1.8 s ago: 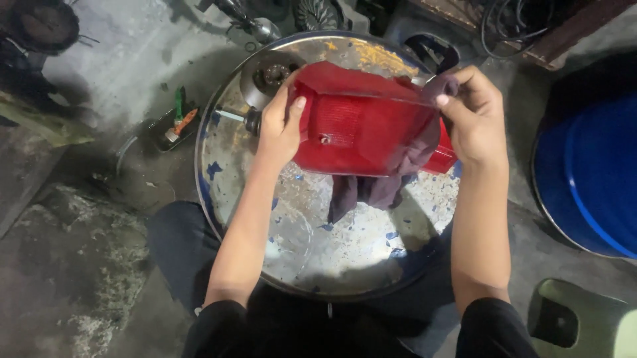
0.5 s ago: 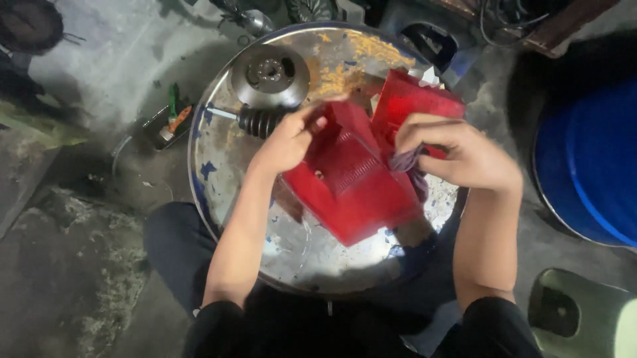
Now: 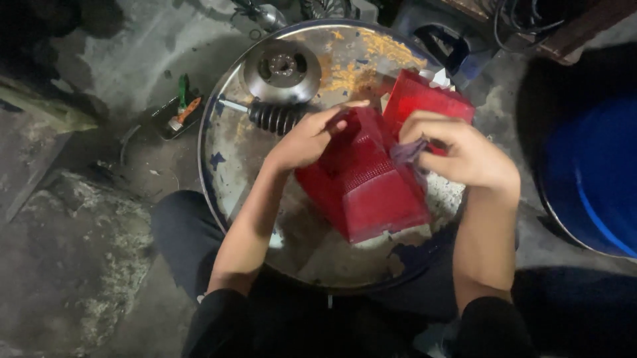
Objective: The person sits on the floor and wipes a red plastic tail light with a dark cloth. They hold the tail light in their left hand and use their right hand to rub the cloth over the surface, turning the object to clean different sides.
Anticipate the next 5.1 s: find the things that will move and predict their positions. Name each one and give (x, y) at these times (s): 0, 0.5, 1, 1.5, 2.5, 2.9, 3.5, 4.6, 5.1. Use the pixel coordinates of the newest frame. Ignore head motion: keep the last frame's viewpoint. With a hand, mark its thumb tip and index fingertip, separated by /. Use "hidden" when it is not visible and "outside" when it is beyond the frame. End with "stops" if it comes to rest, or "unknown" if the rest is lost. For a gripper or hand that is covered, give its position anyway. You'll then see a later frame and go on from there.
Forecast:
dark purple cloth: (409, 155) (407, 146) (405, 132) (402, 127) (406, 156) (407, 153) (400, 133) (401, 150) (400, 145)
left hand: (348, 124)/(364, 110) (352, 125)/(367, 112) (351, 124)/(365, 110) (349, 117)/(361, 104) (352, 124)/(364, 120) (353, 125)/(366, 117) (349, 137)/(363, 133) (351, 130)/(369, 119) (351, 132)/(366, 125)
right hand: (413, 152)/(399, 147) (412, 145)/(398, 140) (407, 139)/(395, 131) (398, 133)/(392, 128) (408, 156)/(392, 150) (411, 154)/(397, 149) (404, 142)/(394, 135) (405, 152)/(395, 150) (406, 151)/(397, 139)

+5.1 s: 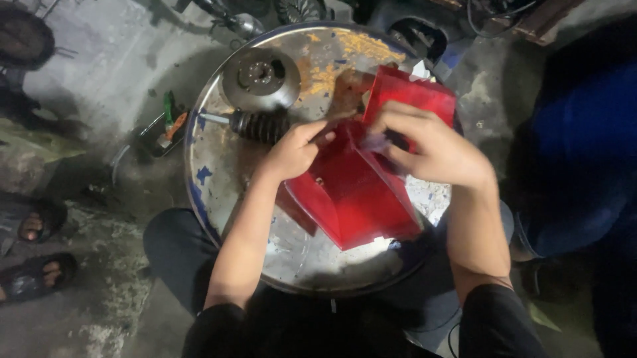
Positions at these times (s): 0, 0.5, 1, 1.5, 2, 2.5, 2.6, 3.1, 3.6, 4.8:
dark purple cloth: (377, 145) (379, 148) (380, 151) (381, 158) (379, 149) (380, 131) (382, 144) (395, 162) (389, 143) (388, 147)
left hand: (331, 136)/(345, 128) (322, 145)/(339, 141) (317, 149)/(340, 140) (330, 138)/(345, 138) (330, 145)/(346, 143) (330, 137)/(345, 127) (337, 131)/(351, 121) (334, 122)/(346, 115) (335, 128)/(345, 123) (330, 129)/(344, 120)
right hand: (384, 150)/(373, 140) (382, 150)/(371, 144) (381, 152)/(373, 146) (384, 162)/(372, 156) (382, 150)/(373, 144) (385, 145)/(375, 131) (388, 152)/(378, 140) (391, 163)/(384, 159) (377, 144)/(376, 136) (375, 147)/(376, 137)

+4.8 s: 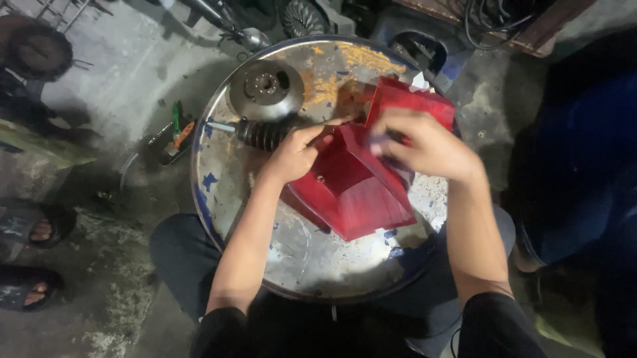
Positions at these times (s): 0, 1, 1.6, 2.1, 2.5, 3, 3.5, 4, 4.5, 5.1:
red plastic tail light lens: (350, 183) (348, 180) (352, 180) (345, 177) (344, 178) (337, 165) (335, 164) (335, 162) (336, 164) (341, 144)
dark purple cloth: (388, 152) (383, 161) (378, 134) (389, 148) (389, 148) (386, 146) (388, 153) (394, 161) (395, 166) (382, 181)
left hand: (333, 137)/(346, 128) (332, 134)/(345, 122) (331, 136)/(343, 128) (319, 129)/(326, 129) (329, 125)/(336, 127) (316, 119)/(324, 117) (312, 114)/(322, 113) (309, 116)/(318, 112) (308, 114)/(317, 111) (291, 109)/(297, 95)
right hand: (376, 152)/(376, 143) (372, 163)/(373, 155) (366, 146)/(369, 136) (364, 135)/(368, 125) (365, 141)/(371, 132) (370, 146)/(373, 140) (374, 149)/(375, 142) (380, 159)/(381, 154) (380, 162)/(383, 158) (391, 122)/(397, 114)

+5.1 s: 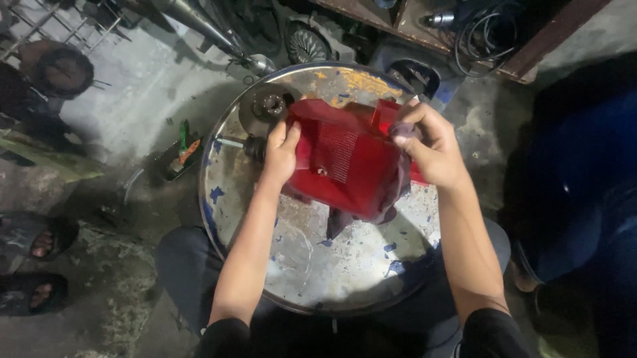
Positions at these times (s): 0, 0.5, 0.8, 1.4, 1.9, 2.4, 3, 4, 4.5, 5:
red plastic tail light lens: (343, 159) (339, 146) (325, 134) (312, 102) (329, 95) (332, 95) (335, 100) (318, 93) stops
dark purple cloth: (383, 194) (368, 205) (367, 199) (363, 190) (353, 196) (358, 198) (362, 187) (346, 197) (344, 199) (357, 193)
left hand: (298, 125)/(303, 112) (298, 121)/(295, 104) (283, 118)/(277, 102) (281, 116)/(269, 106) (311, 130)/(288, 117) (310, 132)/(292, 118) (310, 133)/(288, 120) (287, 127)/(257, 115) (282, 128)/(252, 116) (283, 127)/(251, 116)
right hand: (392, 140)/(398, 132) (389, 132)/(396, 128) (373, 156)/(380, 141) (356, 160)/(356, 145) (351, 156)/(354, 152) (359, 141)/(361, 139) (376, 129)/(382, 131) (344, 162)/(342, 156) (334, 169)/(338, 154) (362, 131)/(366, 137)

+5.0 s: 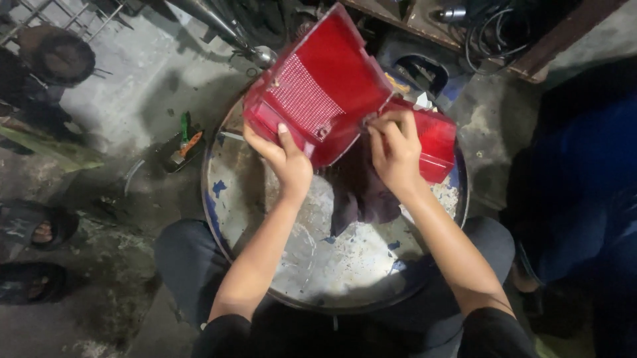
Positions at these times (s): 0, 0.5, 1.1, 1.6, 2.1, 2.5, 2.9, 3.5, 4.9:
red plastic tail light lens: (318, 89) (348, 112) (360, 120) (363, 126) (363, 124) (360, 123) (360, 125) (357, 124) (326, 106)
dark purple cloth: (360, 191) (360, 194) (349, 201) (351, 200) (354, 200) (353, 199) (350, 201) (360, 192) (351, 200)
left hand: (286, 123)/(252, 111) (308, 140)/(288, 122) (312, 150)/(299, 119) (321, 158)/(307, 120) (317, 155)/(305, 122) (313, 152)/(304, 122) (314, 157)/(302, 125) (310, 154)/(304, 122) (289, 127)/(263, 117)
right hand: (366, 128)/(370, 134) (368, 139)/(369, 141) (348, 170)/(344, 157) (353, 172)/(351, 159) (346, 175)/(347, 157) (358, 163)/(355, 142) (355, 173)/(350, 155) (368, 146)/(366, 127) (356, 152)/(359, 155)

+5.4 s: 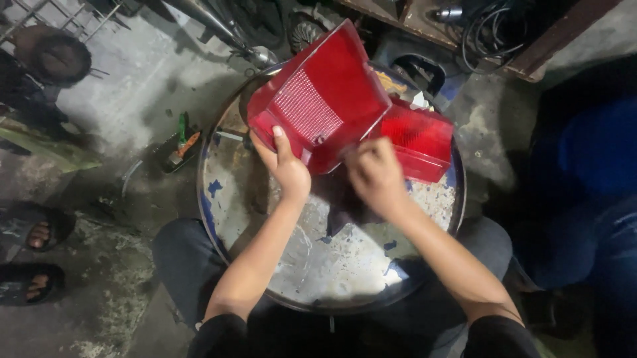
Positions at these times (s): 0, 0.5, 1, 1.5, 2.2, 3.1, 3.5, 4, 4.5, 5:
red plastic tail light lens: (320, 99) (320, 100) (322, 99) (320, 100) (323, 104) (364, 131) (369, 137) (367, 137) stops
left hand: (284, 124)/(262, 114) (285, 121)/(259, 114) (277, 131)/(258, 117) (282, 124)/(254, 117) (288, 124)/(262, 115) (323, 153)/(311, 126) stops
right hand: (349, 157)/(353, 165) (352, 159)/(351, 159) (352, 158)/(349, 157) (355, 153)/(352, 149) (359, 158)/(359, 158) (370, 147)/(369, 144) (364, 157)/(363, 148) (353, 168)/(353, 153) stops

